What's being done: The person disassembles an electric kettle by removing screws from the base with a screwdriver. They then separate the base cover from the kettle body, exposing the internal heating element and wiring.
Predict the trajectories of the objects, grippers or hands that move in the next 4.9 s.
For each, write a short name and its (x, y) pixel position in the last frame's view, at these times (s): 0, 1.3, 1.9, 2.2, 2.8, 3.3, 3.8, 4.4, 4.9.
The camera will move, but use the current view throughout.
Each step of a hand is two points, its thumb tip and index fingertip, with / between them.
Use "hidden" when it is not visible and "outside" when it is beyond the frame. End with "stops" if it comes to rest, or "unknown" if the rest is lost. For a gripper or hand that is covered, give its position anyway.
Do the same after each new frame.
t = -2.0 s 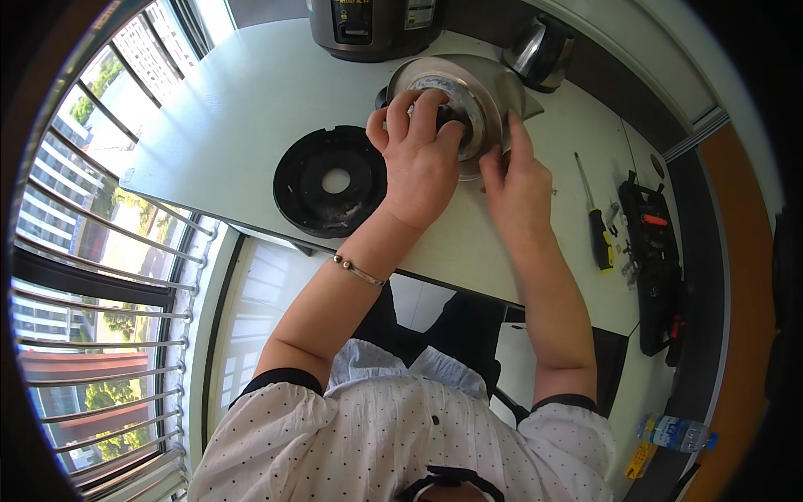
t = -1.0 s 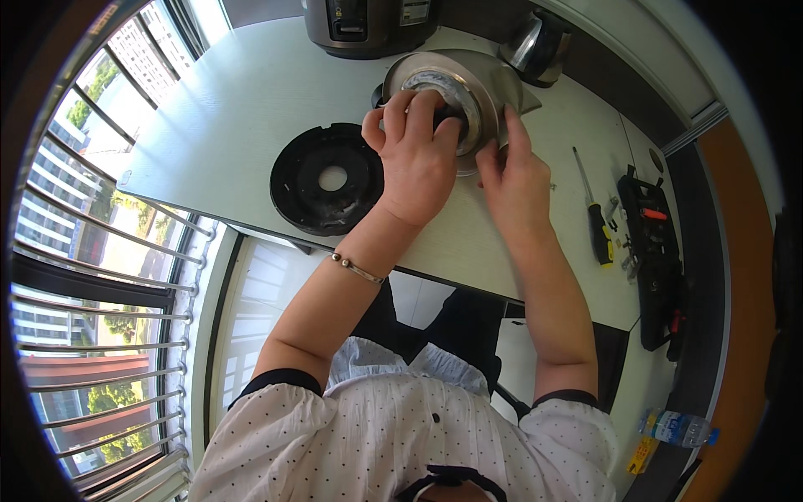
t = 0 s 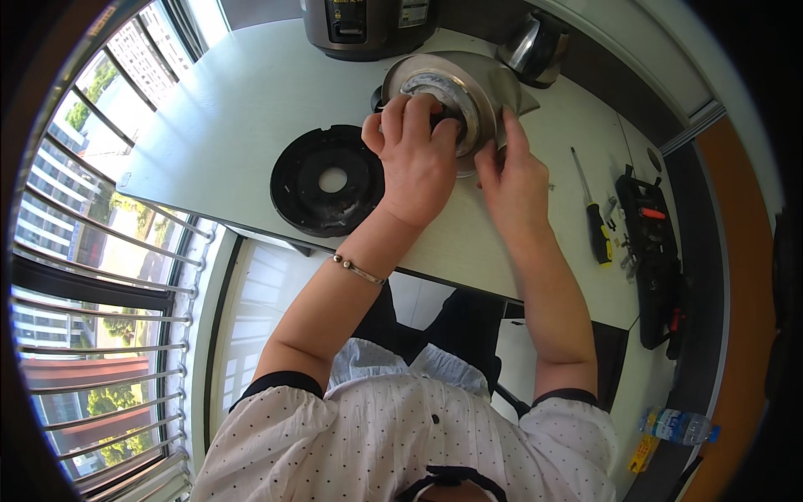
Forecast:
left hand: (447, 137)/(451, 128) (448, 129)/(449, 125) (446, 134)/(456, 126) (447, 135)/(454, 127) (448, 132)/(449, 127) (448, 138)/(455, 130) (465, 145)/(459, 132) (494, 157)/(482, 144) (494, 158)/(479, 145)
right hand: (485, 146)/(505, 112) (483, 145)/(504, 110) (483, 147)/(505, 112) (483, 147)/(505, 111) (481, 148)/(502, 113) (484, 147)/(505, 113) (489, 146)/(511, 112) (515, 139)/(528, 105) (511, 145)/(525, 109)

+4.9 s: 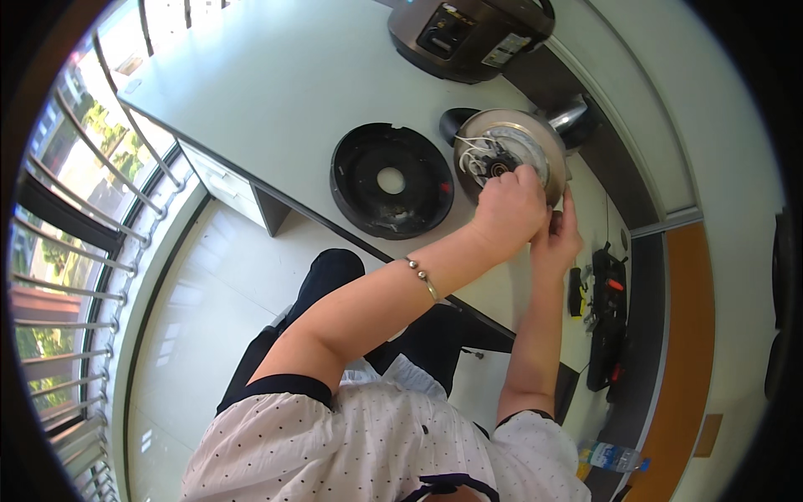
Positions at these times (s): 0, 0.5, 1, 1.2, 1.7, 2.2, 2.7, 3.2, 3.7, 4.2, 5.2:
stainless steel electric kettle body with exposed wiring: (509, 158) (511, 155) (514, 156) (521, 156) (525, 155) (527, 155) (525, 155) (527, 157) (523, 156) (522, 155) (514, 166)
left hand: (529, 212)/(523, 198) (513, 206)/(513, 189) (510, 198)/(511, 192) (503, 190)/(509, 185) (499, 178)/(502, 176) (502, 179)/(510, 177) (501, 174)/(497, 174) (504, 180)/(510, 177) (498, 181)/(507, 177) (493, 182)/(497, 177) (541, 451)/(555, 446)
right hand: (544, 206)/(567, 183) (532, 203)/(558, 183) (530, 204)/(552, 183) (526, 203)/(552, 180) (519, 198)/(550, 176) (519, 197)/(546, 174) (519, 197)/(549, 178) (521, 199)/(551, 178) (518, 198)/(547, 175) (516, 198)/(549, 174) (542, 201)/(560, 180)

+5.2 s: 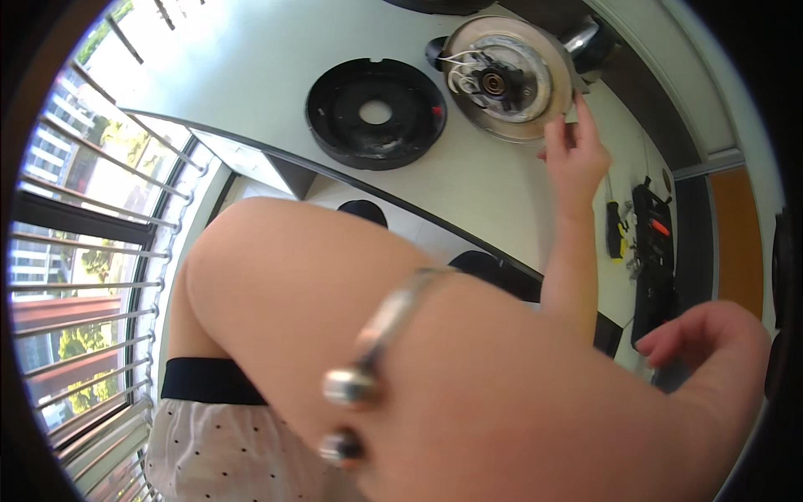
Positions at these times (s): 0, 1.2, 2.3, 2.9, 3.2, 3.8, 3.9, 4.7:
stainless steel electric kettle body with exposed wiring: (507, 78) (508, 73) (502, 75) (507, 79) (512, 76) (521, 78) (520, 76) (528, 73)
left hand: (554, 426)/(574, 419) (496, 66)/(499, 25) (384, 173)/(380, 125) (376, 112)/(371, 77) (499, 47)/(488, 13) (528, 48)/(536, 32) (525, 50)/(535, 34) (509, 56)/(524, 41)
right hand: (547, 112)/(565, 86) (542, 114)/(559, 90) (546, 122)/(552, 109) (554, 132)/(559, 117) (553, 129)/(558, 118) (563, 127)/(567, 118) (563, 124)/(564, 118) (541, 109)/(532, 115)

